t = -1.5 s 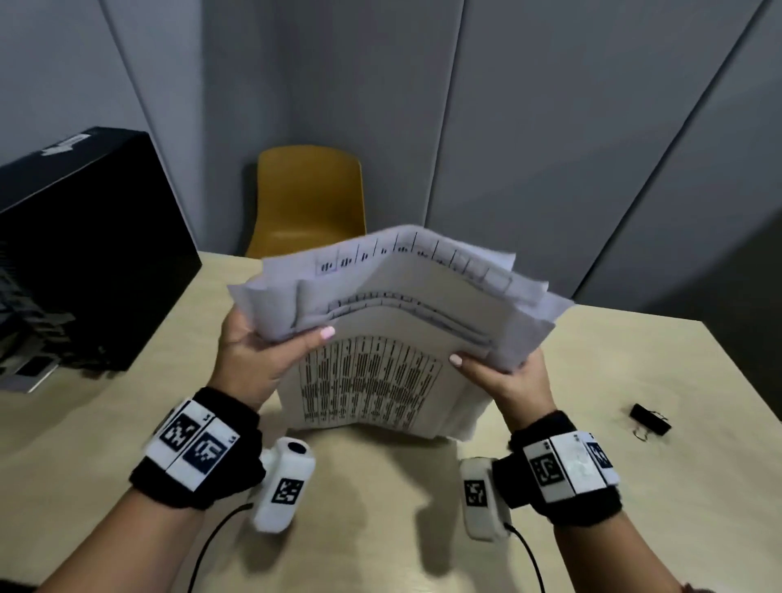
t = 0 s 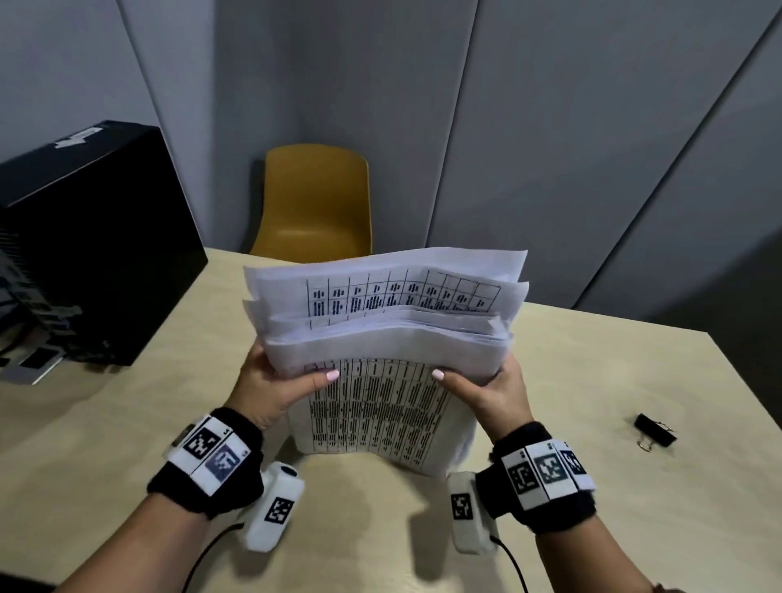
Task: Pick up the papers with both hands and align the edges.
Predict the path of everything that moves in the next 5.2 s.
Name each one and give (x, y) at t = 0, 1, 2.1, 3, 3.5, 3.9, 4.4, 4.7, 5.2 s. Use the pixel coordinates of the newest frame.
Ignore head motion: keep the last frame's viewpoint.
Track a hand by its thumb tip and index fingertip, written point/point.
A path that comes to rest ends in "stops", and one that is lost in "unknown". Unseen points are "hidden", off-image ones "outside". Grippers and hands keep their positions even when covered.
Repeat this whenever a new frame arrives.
stack of printed white papers: (384, 357) (395, 345) (390, 376) (403, 386) (405, 376) (404, 377) (402, 376) (395, 373) (394, 374)
left hand: (344, 380)/(316, 322) (336, 319)/(282, 256) (317, 335)/(322, 283) (335, 338)/(301, 292) (328, 307)/(312, 294) (326, 300)/(322, 300) (322, 299)/(313, 285) (317, 336)/(320, 282) (320, 341)/(341, 293)
right hand: (432, 373)/(452, 337) (465, 336)/(525, 281) (466, 341)/(476, 294) (503, 348)/(494, 313) (495, 320)/(487, 327) (496, 311)/(486, 329) (496, 314)/(498, 305) (479, 359)/(505, 291) (478, 360)/(473, 303)

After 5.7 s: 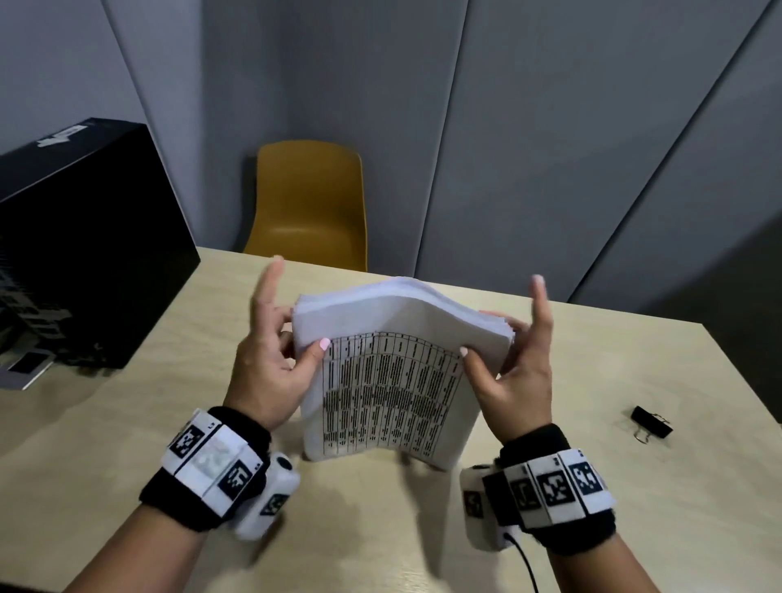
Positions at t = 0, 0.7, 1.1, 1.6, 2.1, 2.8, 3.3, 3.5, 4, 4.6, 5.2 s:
stack of printed white papers: (393, 370) (394, 386) (362, 339) (385, 398) (391, 389) (387, 391) (387, 388) stops
left hand: (325, 341)/(291, 264) (346, 390)/(349, 382) (331, 374)/(325, 399) (306, 384)/(300, 353) (312, 382)/(309, 372) (278, 332)/(279, 330) (290, 325)/(287, 343) (289, 328)/(290, 341) (278, 315)/(295, 337) (284, 323)/(292, 354) (284, 325)/(295, 351)
right hand: (467, 350)/(523, 281) (438, 394)/(441, 390) (451, 396)/(444, 370) (462, 412)/(459, 403) (470, 401)/(476, 383) (483, 358)/(495, 346) (489, 337)/(486, 358) (493, 346)/(485, 364) (484, 330)/(477, 356) (490, 341)/(486, 365) (477, 337)/(480, 356)

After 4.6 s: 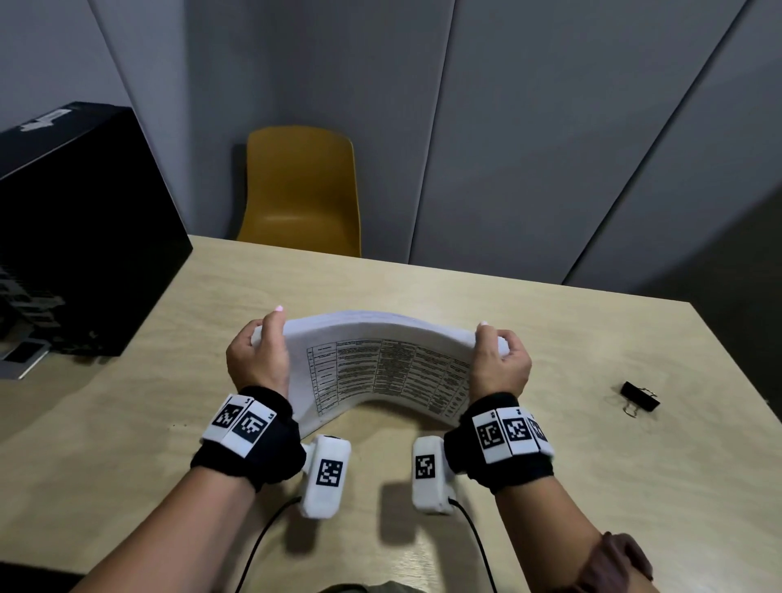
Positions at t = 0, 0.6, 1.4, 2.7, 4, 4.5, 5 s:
stack of printed white papers: (381, 362) (381, 362) (380, 368) (400, 358) (385, 365) (388, 357) (382, 348)
left hand: (279, 305)/(288, 335) (279, 306)/(291, 332) (305, 385)/(298, 380) (288, 382)/(307, 362) (284, 303)/(288, 273) (298, 275)/(305, 297) (333, 310)/(325, 294)
right hand: (482, 319)/(479, 342) (470, 314)/(473, 334) (446, 385)/(448, 377) (463, 375)/(471, 376) (486, 325)/(482, 293) (495, 288)/(484, 327) (439, 329)/(460, 290)

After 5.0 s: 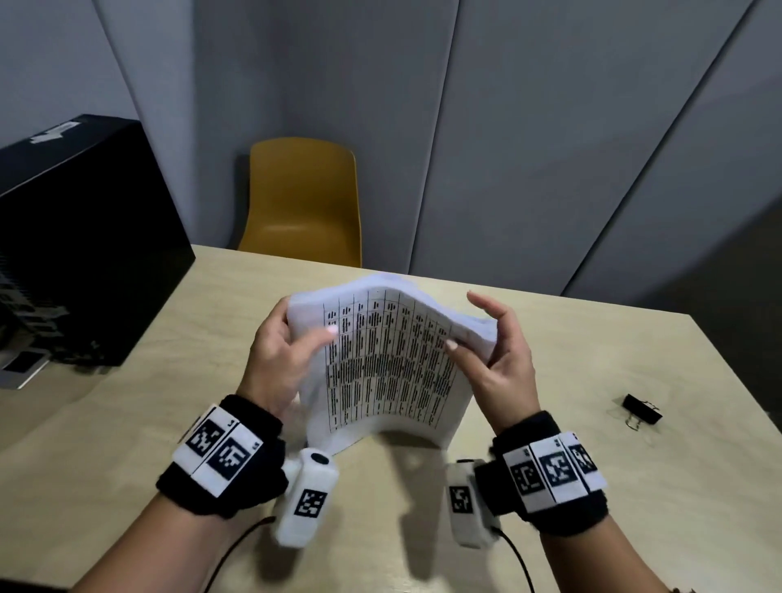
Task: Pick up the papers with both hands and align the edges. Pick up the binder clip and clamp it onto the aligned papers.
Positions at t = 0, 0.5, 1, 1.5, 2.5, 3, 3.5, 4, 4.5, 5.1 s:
stack of printed white papers: (386, 361) (388, 373) (385, 377) (386, 383) (393, 383) (400, 393) (401, 375) (388, 443) (396, 465) (389, 462)
left hand: (338, 322)/(330, 306) (344, 374)/(342, 338) (310, 336)/(304, 272) (301, 335)/(325, 305) (334, 325)/(314, 266) (352, 346)/(360, 324) (351, 385)/(346, 365) (363, 436)/(354, 423) (357, 452)/(349, 438) (356, 451)/(351, 436)
right hand: (443, 342)/(464, 303) (441, 376)/(441, 360) (470, 356)/(488, 289) (485, 351)/(465, 312) (468, 323)/(468, 318) (447, 368)/(453, 353) (437, 403)/(442, 393) (432, 450)/(440, 441) (476, 442)/(484, 457) (660, 395)/(630, 399)

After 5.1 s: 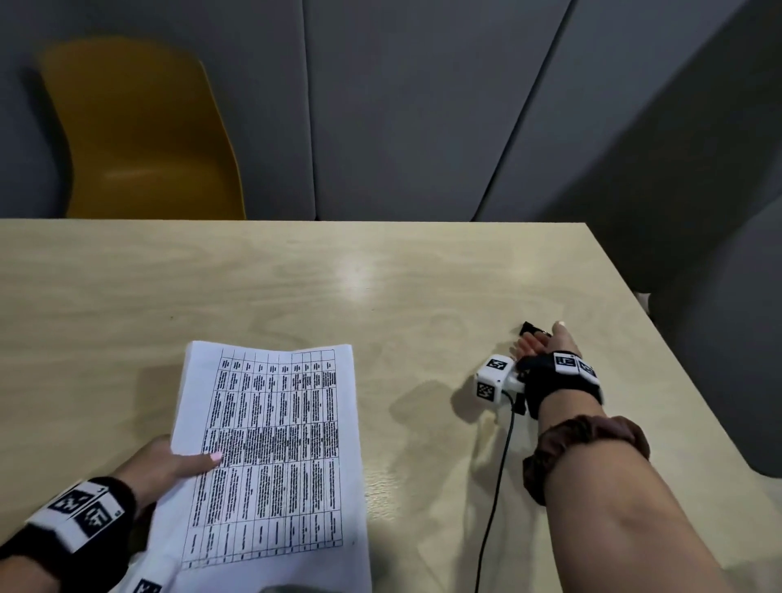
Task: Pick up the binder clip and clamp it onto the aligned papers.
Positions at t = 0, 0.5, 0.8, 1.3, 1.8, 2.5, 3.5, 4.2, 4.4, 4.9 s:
black binder clip: (534, 333) (423, 360) (288, 440) (293, 448) (277, 472) (294, 482) (241, 356) (248, 367) (250, 364) (240, 370)
left hand: (222, 458)/(222, 436) (226, 457)/(223, 439) (227, 454)/(219, 443) (222, 458)/(212, 443) (225, 457)/(218, 444) (225, 458)/(223, 443) (224, 465)/(212, 461) (230, 465)/(223, 452) (228, 464)/(215, 452) (226, 468)/(226, 453)
right hand: (552, 321)/(525, 328) (431, 368)/(431, 376) (316, 431)/(321, 449) (312, 417)/(324, 419) (306, 447)/(308, 427) (318, 468)/(333, 446) (266, 337)/(255, 323) (257, 407)/(253, 375) (256, 396)/(253, 373) (271, 385)/(258, 366)

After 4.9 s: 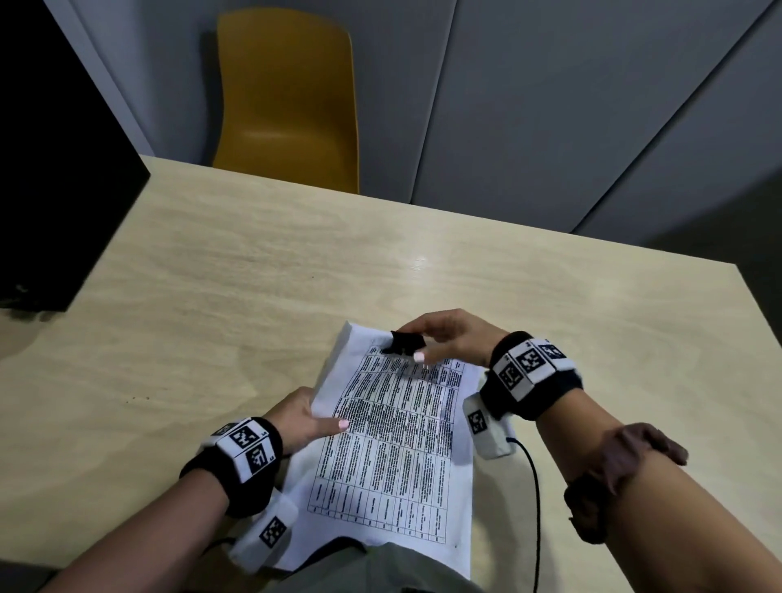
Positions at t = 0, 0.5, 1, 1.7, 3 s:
stack of printed white papers: (391, 433) (390, 433) (389, 430) (385, 392) (386, 387)
black binder clip: (404, 344) (403, 340) (397, 337) (385, 298) (380, 299)
left hand: (351, 425)/(349, 411) (357, 424)/(351, 404) (360, 423)/(347, 400) (331, 371)/(340, 364) (309, 404)/(309, 377)
right hand: (413, 363)/(399, 342) (382, 363)/(396, 339) (402, 334)/(395, 324) (458, 360)/(475, 346) (451, 432)/(464, 389)

